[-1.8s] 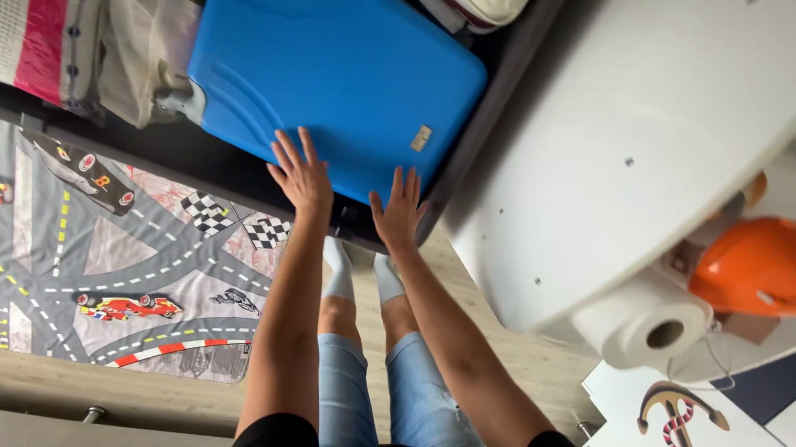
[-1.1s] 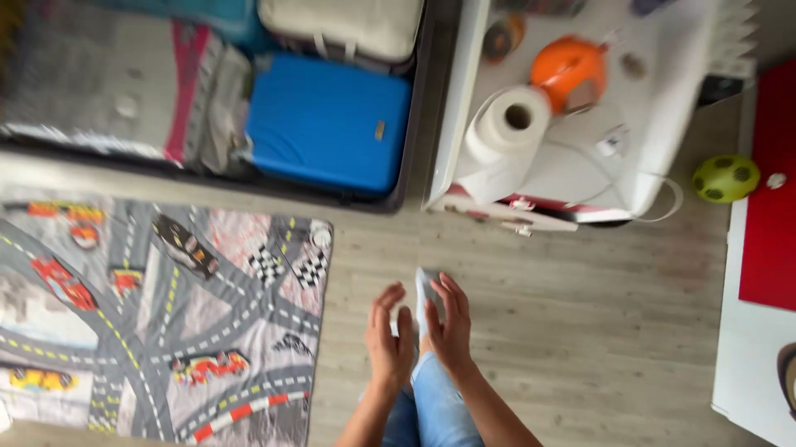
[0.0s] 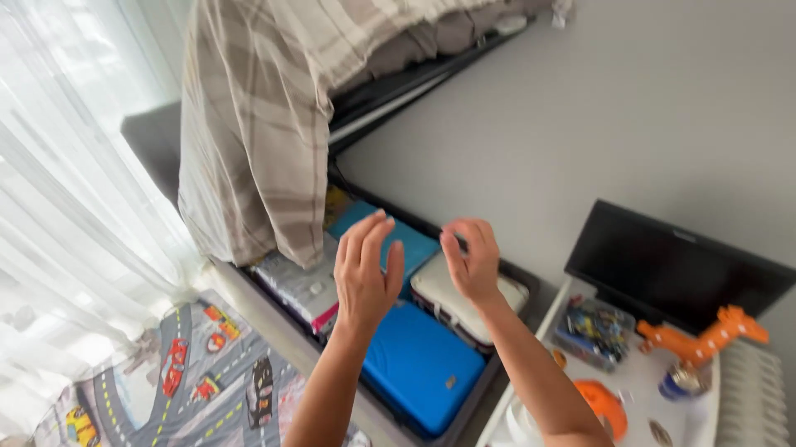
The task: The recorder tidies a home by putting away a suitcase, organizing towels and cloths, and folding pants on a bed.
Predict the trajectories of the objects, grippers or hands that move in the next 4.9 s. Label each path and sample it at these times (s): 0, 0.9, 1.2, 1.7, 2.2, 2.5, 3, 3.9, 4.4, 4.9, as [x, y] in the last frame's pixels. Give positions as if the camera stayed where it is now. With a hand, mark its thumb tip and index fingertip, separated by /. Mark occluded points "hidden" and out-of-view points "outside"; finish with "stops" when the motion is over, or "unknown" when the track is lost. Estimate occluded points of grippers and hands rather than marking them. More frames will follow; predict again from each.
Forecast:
lift-up bed mattress with beige plaid sailing cover: [298, 75] [372, 106] [434, 196] [456, 186] [457, 189] [443, 204] [437, 248] [415, 283] [410, 293] [428, 286]
left hand: [396, 240]/[388, 222] [422, 161]/[398, 154] [476, 286]/[439, 276] [464, 220]/[453, 204] [484, 272]/[464, 238] [485, 294]/[468, 255] [479, 356]/[481, 319] [493, 403]/[486, 380] [489, 412]/[492, 398] [470, 411]/[470, 396]
right hand: [446, 234]/[448, 230] [422, 146]/[412, 144] [472, 265]/[464, 242] [459, 300]/[448, 288] [486, 229]/[482, 219] [458, 234]/[453, 223] [484, 276]/[522, 264] [512, 337]/[524, 352] [513, 345]/[517, 363] [477, 379]/[482, 356]

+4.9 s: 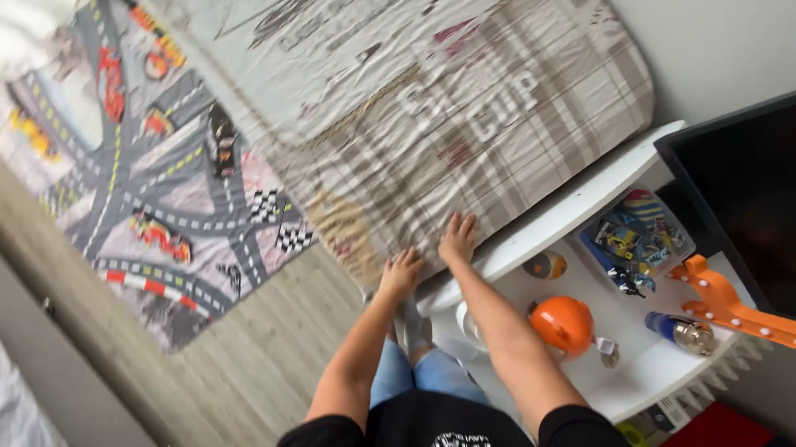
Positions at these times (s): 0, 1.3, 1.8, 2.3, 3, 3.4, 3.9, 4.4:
lift-up bed mattress with beige plaid sailing cover: [410, 106] outside stops
left hand: [416, 275]/[423, 258] outside outside outside outside outside outside outside
right hand: [440, 237]/[457, 212] outside outside outside outside outside outside outside

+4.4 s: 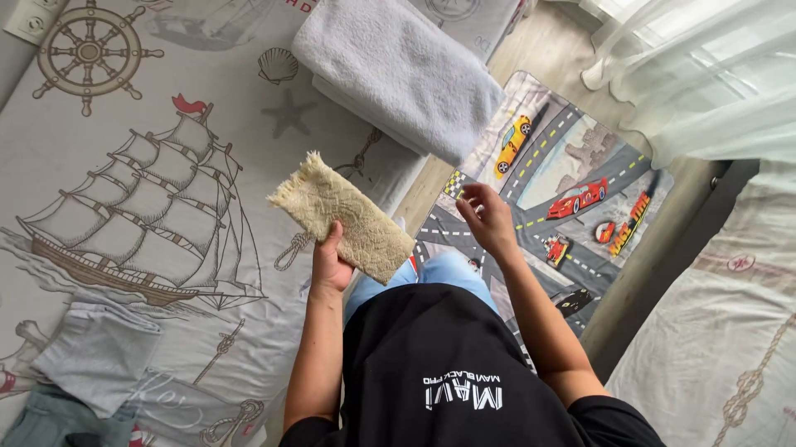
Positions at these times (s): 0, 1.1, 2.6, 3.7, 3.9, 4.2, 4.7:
pale yellow fringed towel: [342, 217] [330, 170] outside outside outside outside outside
folded white and mustard towels: [400, 72] [407, 55] [245, 349] hidden hidden hidden hidden
left hand: [335, 224]/[341, 209] [330, 170]/[325, 165] outside outside outside outside outside
right hand: [459, 204]/[466, 190] [418, 54]/[406, 52] outside outside outside outside outside

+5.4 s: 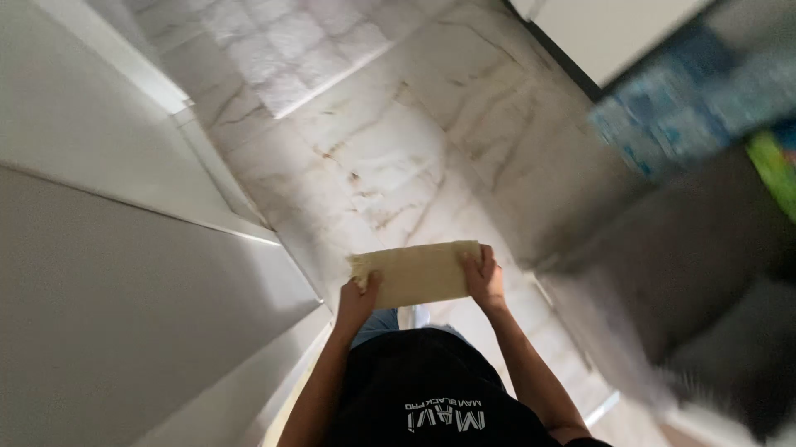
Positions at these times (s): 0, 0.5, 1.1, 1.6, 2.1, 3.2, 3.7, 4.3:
pale yellow fringed towel: [417, 274] [335, 38] outside outside outside outside outside outside
left hand: [377, 273]/[377, 280] [299, 40]/[301, 63] outside outside outside outside outside outside
right hand: [466, 254]/[471, 249] [371, 13]/[381, 14] outside outside outside outside outside outside

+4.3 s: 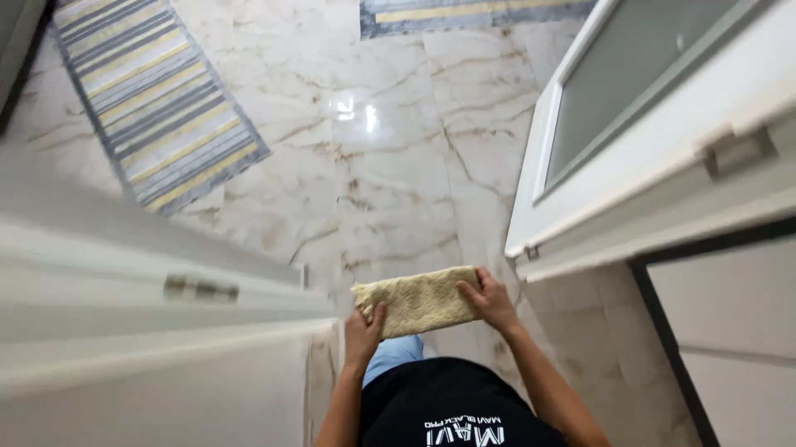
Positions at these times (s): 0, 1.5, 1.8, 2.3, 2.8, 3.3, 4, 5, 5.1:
pale yellow fringed towel: [418, 300] outside outside outside outside outside outside outside outside
left hand: [384, 302]/[376, 309] outside outside outside outside outside outside outside outside
right hand: [459, 282]/[466, 274] outside outside outside outside outside outside outside outside

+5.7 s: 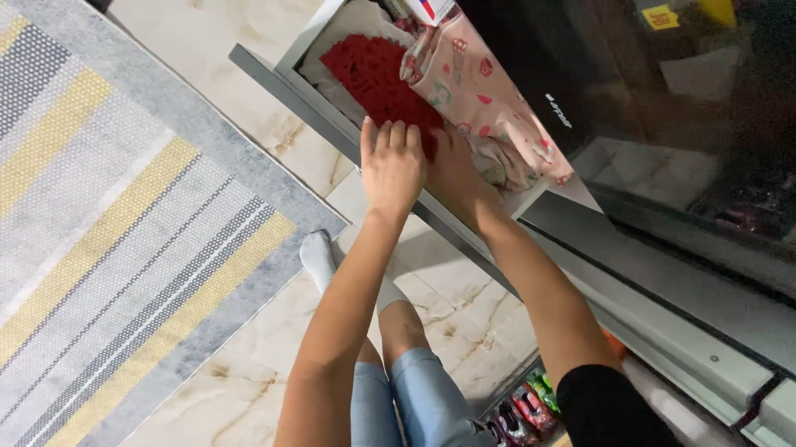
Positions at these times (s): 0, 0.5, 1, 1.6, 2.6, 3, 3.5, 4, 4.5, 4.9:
gray drawer with metal handle: [386, 178] [383, 173] [374, 163] [374, 169] [377, 164] [388, 178] [443, 143] [493, 70] [390, 127] [390, 127]
left hand: [411, 145]/[409, 128] [414, 146]/[417, 133] [413, 145]/[414, 138] [413, 147]/[414, 140] [415, 147]/[419, 133] [373, 190]/[346, 158] [363, 112]/[389, 102] [433, 28]/[466, 35] outside outside
right hand: [420, 161]/[435, 129] [430, 131]/[442, 105] [462, 144]/[477, 121] [430, 119]/[443, 89] [495, 170]/[489, 150] [439, 254]/[420, 253] [479, 187]/[464, 177] [516, 135]/[517, 118] outside/[170, 438] outside

